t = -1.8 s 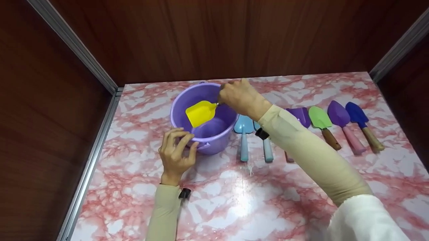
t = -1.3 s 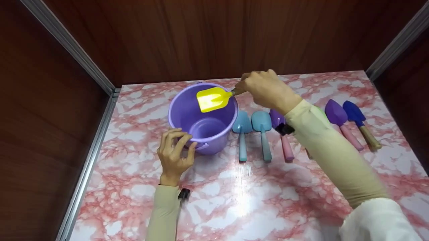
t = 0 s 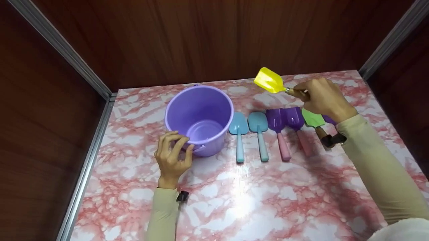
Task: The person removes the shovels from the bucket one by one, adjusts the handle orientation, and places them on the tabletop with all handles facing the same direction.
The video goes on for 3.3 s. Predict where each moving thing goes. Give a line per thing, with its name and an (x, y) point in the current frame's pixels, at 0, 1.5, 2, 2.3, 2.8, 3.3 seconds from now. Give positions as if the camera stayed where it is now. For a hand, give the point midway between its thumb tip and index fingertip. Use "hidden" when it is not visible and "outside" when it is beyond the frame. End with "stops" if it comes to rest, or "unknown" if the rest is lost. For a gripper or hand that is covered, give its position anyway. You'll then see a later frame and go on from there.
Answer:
yellow shovel with wooden handle: (285, 89) (344, 100) (359, 110) (364, 114) (370, 118) (371, 121)
right hand: (301, 95) (357, 109) (370, 119) (374, 121) (382, 127) (382, 130)

